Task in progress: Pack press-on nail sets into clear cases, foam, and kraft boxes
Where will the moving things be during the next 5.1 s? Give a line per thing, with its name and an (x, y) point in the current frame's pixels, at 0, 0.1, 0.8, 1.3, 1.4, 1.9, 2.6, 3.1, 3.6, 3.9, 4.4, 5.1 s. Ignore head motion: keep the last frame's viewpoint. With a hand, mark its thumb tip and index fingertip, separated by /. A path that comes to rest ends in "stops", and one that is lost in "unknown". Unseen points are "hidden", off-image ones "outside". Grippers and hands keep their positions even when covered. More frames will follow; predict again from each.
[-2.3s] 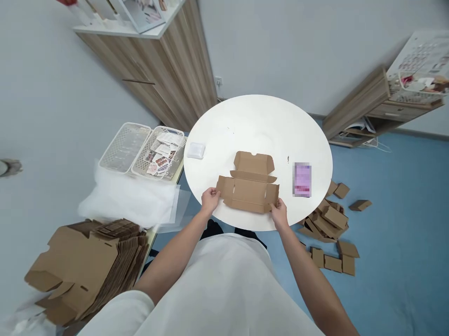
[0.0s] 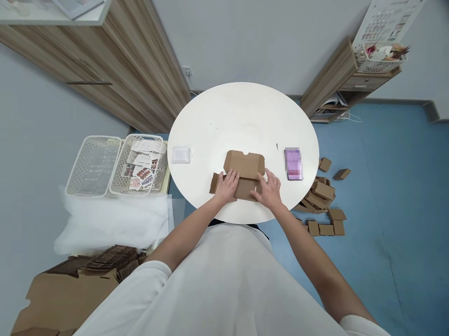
left hand: (235, 199)/(241, 174) (237, 200)/(241, 175) (222, 192)/(220, 182) (222, 192)/(221, 185) (221, 191)/(221, 185) (229, 210)/(225, 180) (237, 214)/(228, 182) (235, 203)/(221, 186) (230, 194)/(226, 185) (215, 195)/(215, 188) (177, 161)/(173, 157) (184, 168)/(182, 161)
right hand: (253, 191)/(257, 174) (248, 202)/(248, 178) (249, 203)/(245, 181) (247, 207)/(240, 185) (246, 208)/(240, 185) (244, 209)/(240, 185) (254, 195)/(255, 189) (254, 196)/(259, 187) (258, 192)/(261, 185) (250, 191)/(252, 182) (193, 161)/(198, 160) (195, 163)/(198, 158)

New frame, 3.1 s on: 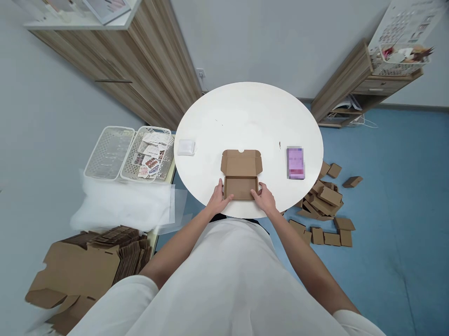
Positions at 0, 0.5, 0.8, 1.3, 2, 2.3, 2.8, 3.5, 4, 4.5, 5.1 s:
kraft cardboard mailer box: (241, 177) (245, 173) (244, 171) (244, 171) (244, 171) (244, 171) (244, 171) (242, 173) (244, 165) (246, 173) (246, 182)
white foam-wrapped packet: (186, 147) (186, 147) (186, 147) (183, 147) (186, 150) (214, 157) (242, 182) (243, 178) (243, 178) (243, 178) hidden
left hand: (233, 195)/(221, 179) (229, 187)/(227, 179) (215, 187)/(215, 180) (182, 153)/(179, 149) (188, 159)/(187, 153) (215, 168)/(214, 160) (235, 187)/(237, 181) (223, 167)/(220, 167) (216, 155)/(228, 160) (217, 163)/(231, 168) (234, 185)/(227, 178)
right hand: (253, 191)/(259, 184) (256, 187)/(261, 182) (248, 184)/(251, 177) (196, 153)/(202, 153) (198, 155)/(202, 151) (229, 165)/(232, 160) (252, 189)/(250, 184) (262, 166)/(263, 162) (268, 152)/(257, 156) (275, 160)/(260, 165) (260, 182)/(263, 175)

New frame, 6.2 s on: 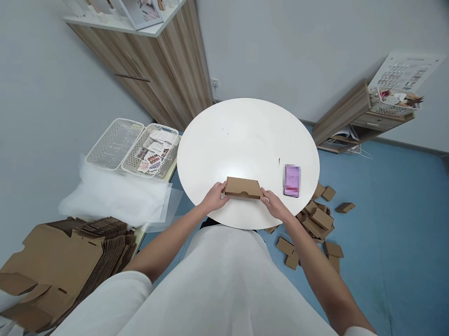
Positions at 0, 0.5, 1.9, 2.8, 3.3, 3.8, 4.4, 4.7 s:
kraft cardboard mailer box: (243, 189) (244, 185) (240, 190) (237, 204) (287, 230) (382, 252) (368, 243) hidden
left hand: (230, 196)/(230, 183) (231, 189)/(230, 183) (224, 201)/(225, 193) (226, 205)/(229, 191) (275, 225)/(274, 209) (353, 248)/(346, 231) (312, 232)/(310, 220) (243, 206)/(243, 198)
right hand: (263, 198)/(259, 189) (262, 179)/(265, 190) (252, 205)/(255, 197) (242, 217)/(252, 207) (298, 243)/(300, 238) (369, 270)/(378, 270) (333, 246)/(335, 238) (269, 208)/(267, 203)

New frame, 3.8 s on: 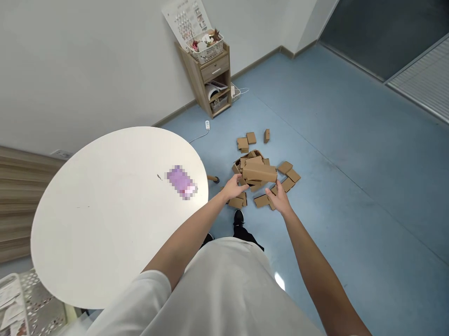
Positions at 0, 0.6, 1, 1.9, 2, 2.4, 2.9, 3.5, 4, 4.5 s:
kraft cardboard mailer box: (260, 173) (250, 177) hidden hidden hidden hidden hidden hidden hidden hidden
card of reddish press-on nails: hidden hidden hidden hidden hidden hidden outside outside (26, 329) outside
left hand: (248, 188)/(242, 177) (209, 216)/(207, 205) (137, 269)/(137, 258) outside outside outside outside outside/(19, 335) outside/(27, 332) outside
right hand: (267, 190)/(277, 179) (235, 204)/(238, 192) (150, 250)/(156, 238) outside/(57, 322) outside/(43, 334) outside outside outside unknown

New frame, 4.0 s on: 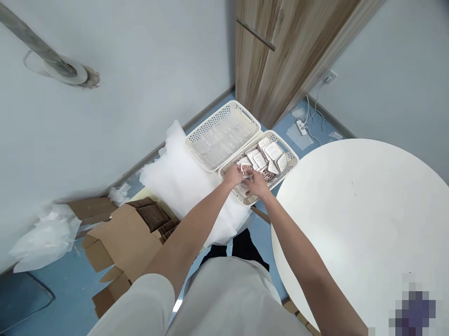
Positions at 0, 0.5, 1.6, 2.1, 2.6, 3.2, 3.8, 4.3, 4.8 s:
card of reddish press-on nails: (246, 172) (245, 180) (348, 333) outside (367, 318) (314, 254) (288, 227) (290, 228) (294, 215)
left hand: (240, 173)/(243, 171) (237, 176)/(242, 173) (351, 331)/(343, 309) outside/(366, 332) (360, 330)/(354, 292) (302, 258)/(311, 241) (281, 233)/(285, 217) (278, 238)/(282, 220) (283, 225)/(285, 208)

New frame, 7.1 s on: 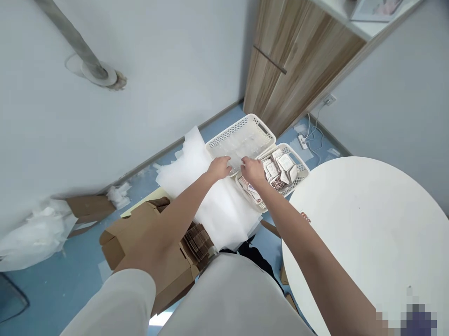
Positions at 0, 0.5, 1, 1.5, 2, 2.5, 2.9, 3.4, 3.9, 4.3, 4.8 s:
clear plastic case: (236, 164) (234, 160) (231, 162) (240, 159) (312, 233) outside outside (376, 330) outside outside outside
left hand: (230, 168)/(231, 160) (225, 168)/(232, 155) (224, 168)/(230, 155) (236, 158)/(236, 147) (312, 229)/(303, 212) outside/(391, 319) (392, 324)/(373, 296) (371, 328)/(359, 307) (382, 335)/(369, 313) outside/(402, 325) outside
right hand: (243, 166)/(241, 162) (234, 165)/(240, 163) (233, 164)/(237, 162) (249, 155)/(246, 156) (326, 250)/(318, 238) outside outside outside outside outside outside

